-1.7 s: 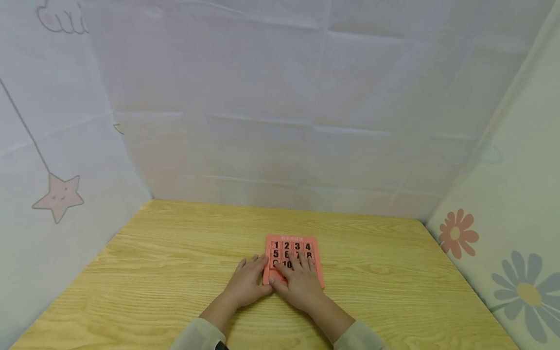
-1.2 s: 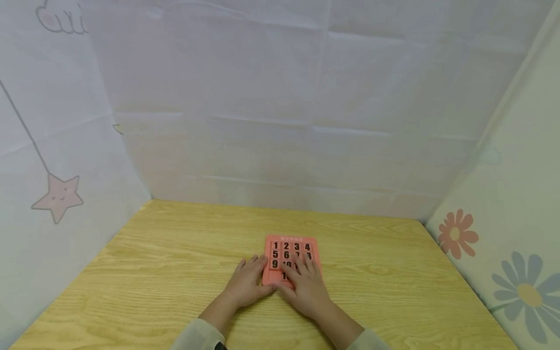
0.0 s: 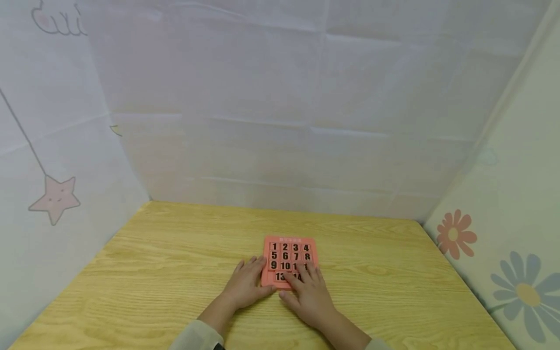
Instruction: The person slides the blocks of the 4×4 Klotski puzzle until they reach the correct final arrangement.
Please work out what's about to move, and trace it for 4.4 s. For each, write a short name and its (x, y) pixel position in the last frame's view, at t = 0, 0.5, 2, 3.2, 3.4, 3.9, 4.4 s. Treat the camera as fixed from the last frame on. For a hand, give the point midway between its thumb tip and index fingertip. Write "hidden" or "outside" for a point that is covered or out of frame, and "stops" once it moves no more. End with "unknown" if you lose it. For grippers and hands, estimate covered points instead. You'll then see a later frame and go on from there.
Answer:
pink number 14 tile: (297, 277) hidden (297, 277) (286, 277) stops
right hand: (275, 282) (268, 282) (284, 282) (273, 282) (274, 281) (290, 278) (296, 281)

